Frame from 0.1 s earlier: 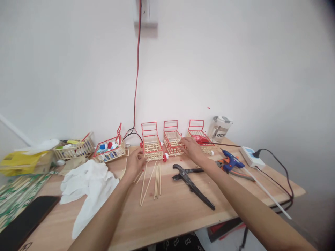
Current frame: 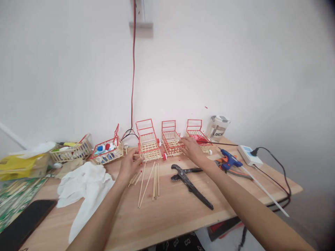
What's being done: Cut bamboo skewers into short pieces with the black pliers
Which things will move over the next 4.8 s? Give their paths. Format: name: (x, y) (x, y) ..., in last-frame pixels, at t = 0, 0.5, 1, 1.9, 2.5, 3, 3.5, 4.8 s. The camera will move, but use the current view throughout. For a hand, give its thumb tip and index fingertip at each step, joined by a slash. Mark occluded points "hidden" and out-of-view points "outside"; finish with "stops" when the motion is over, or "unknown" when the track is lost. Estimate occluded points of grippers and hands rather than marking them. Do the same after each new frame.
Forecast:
white cloth: (86, 190) (86, 190) (86, 190) (86, 190) (130, 144) (172, 101) (183, 125) (175, 129)
miniature bamboo cart with red trim: (149, 144) (176, 133) (179, 132) (176, 134) stops
left hand: (144, 157)/(144, 154) (170, 143)/(169, 139) (175, 141)/(174, 138) unknown
right hand: (182, 147)/(178, 143) (195, 142)/(191, 138) (197, 145)/(192, 138) (199, 144)/(196, 134) (199, 156)/(194, 147) (208, 155)/(202, 143) (215, 159)/(209, 148) (150, 166)/(146, 166)

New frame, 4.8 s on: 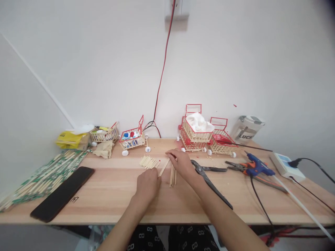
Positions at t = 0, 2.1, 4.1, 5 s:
green and clear plastic wrapper: hidden (97, 174) (143, 176) (129, 177)
bamboo skewer: hidden hidden (81, 202) (142, 166)
bamboo skewer: hidden hidden (82, 202) (119, 178)
thin bamboo skewer: (164, 167) (158, 177) stops
left hand: (158, 177)/(157, 178) (96, 190)/(90, 187) (49, 183)/(59, 182) (112, 154)/(110, 155)
right hand: (170, 155)/(165, 155) (163, 162)/(156, 161) (135, 181)/(134, 174) (143, 167)/(143, 172)

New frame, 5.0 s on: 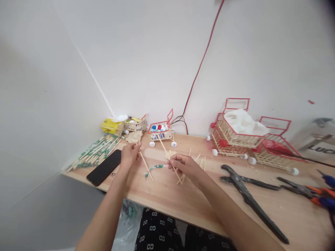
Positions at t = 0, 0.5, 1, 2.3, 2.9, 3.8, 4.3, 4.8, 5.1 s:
black pliers: (244, 192) (244, 192) (244, 192) (244, 192) (244, 192) (244, 192) (240, 185) (255, 184) (241, 192)
bamboo skewer: (169, 159) (165, 154) (160, 138) (164, 125) (177, 140) (173, 167) (172, 178) (168, 190) (187, 195)
left hand: (142, 143)/(140, 144) (172, 160)/(172, 161) (163, 137)/(162, 140) (167, 122)/(165, 126) (183, 147)/(181, 152) (170, 178)/(171, 181) (170, 190)/(172, 194) (169, 197)/(171, 204) (189, 203)/(193, 211)
right hand: (171, 160)/(169, 165) (171, 164)/(170, 168) (186, 149)/(182, 152) (186, 150)/(182, 149) (182, 152)/(178, 155) (221, 181)/(217, 174) (242, 190)/(248, 193) (260, 195)/(265, 197) (241, 218)/(237, 209)

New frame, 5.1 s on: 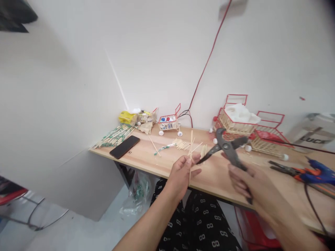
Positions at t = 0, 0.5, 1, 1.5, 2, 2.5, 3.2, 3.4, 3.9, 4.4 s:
black pliers: (230, 151) (228, 157) (234, 159) (217, 170) (214, 170) (216, 167) (217, 166) (219, 165) (230, 155) (223, 146)
bamboo skewer: (191, 155) (195, 158) (200, 151) (208, 156) (204, 159) (206, 158) (207, 157) (206, 157) (221, 146) (215, 141)
left hand: (192, 159)/(195, 165) (198, 163)/(198, 170) (198, 160)/(197, 167) (207, 164)/(203, 170) (206, 164)/(198, 166) (197, 171)/(198, 174) (197, 169)/(198, 173) (195, 161)/(197, 167) (213, 153)/(212, 159) (205, 134)/(208, 143)
right hand: (228, 166)/(227, 166) (213, 168)/(208, 157) (229, 166)/(217, 171) (219, 180)/(225, 192) (215, 180)/(229, 194) (218, 176)/(226, 190) (218, 174)/(224, 189) (220, 172)/(226, 187) (229, 163)/(239, 178) (222, 152)/(230, 166)

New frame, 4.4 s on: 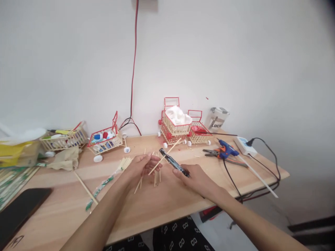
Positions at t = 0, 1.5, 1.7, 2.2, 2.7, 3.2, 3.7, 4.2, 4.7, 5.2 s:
black pliers: (174, 162) (168, 161) (168, 161) (167, 162) (168, 162) (168, 168) (167, 165) (168, 163) (171, 165) (169, 165)
bamboo skewer: (165, 156) (157, 158) (158, 157) (159, 156) (160, 156) (160, 162) (159, 160) (158, 159) (161, 158) (158, 160)
left hand: (154, 153)/(159, 160) (153, 157)/(156, 166) (155, 161)/(156, 165) (154, 164)/(156, 164) (155, 166)/(157, 166) (157, 172)/(157, 177) (155, 169)/(156, 172) (157, 168)/(156, 172) stops
right hand: (175, 169)/(184, 179) (168, 168)/(178, 177) (168, 168)/(178, 177) (167, 168)/(177, 178) (168, 170)/(179, 180) (168, 175)/(181, 185) (167, 173)/(180, 182) (169, 171)/(179, 180) (173, 175)/(184, 180) (170, 173)/(182, 180)

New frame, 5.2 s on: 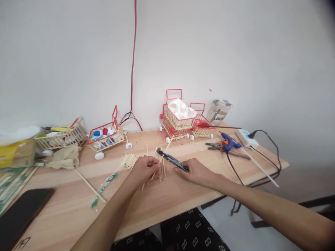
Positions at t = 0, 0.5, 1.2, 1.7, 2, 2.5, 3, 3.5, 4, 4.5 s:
black pliers: (173, 160) (182, 154) (193, 142) (194, 140) (195, 141) (193, 143) (198, 140) (196, 142) (191, 155) (191, 154)
bamboo skewer: (163, 156) (158, 151) (168, 148) (178, 157) (183, 160) (183, 163) (182, 163) (182, 158) (176, 161) (160, 159)
left hand: (163, 164)/(161, 168) (157, 159)/(155, 163) (169, 152)/(167, 152) (183, 154)/(176, 156) (190, 158)/(181, 158) (191, 159)/(186, 160) (189, 162)/(187, 162) (183, 161)/(184, 163) (181, 164)/(183, 156) (165, 157)/(162, 160)
right hand: (175, 169)/(187, 175) (183, 162)/(193, 172) (190, 150)/(190, 161) (190, 150)/(183, 147) (190, 153)/(182, 145) (189, 155)/(181, 146) (190, 151)/(186, 155) (188, 153)/(187, 156) (182, 158)/(181, 161) (178, 171)/(178, 173)

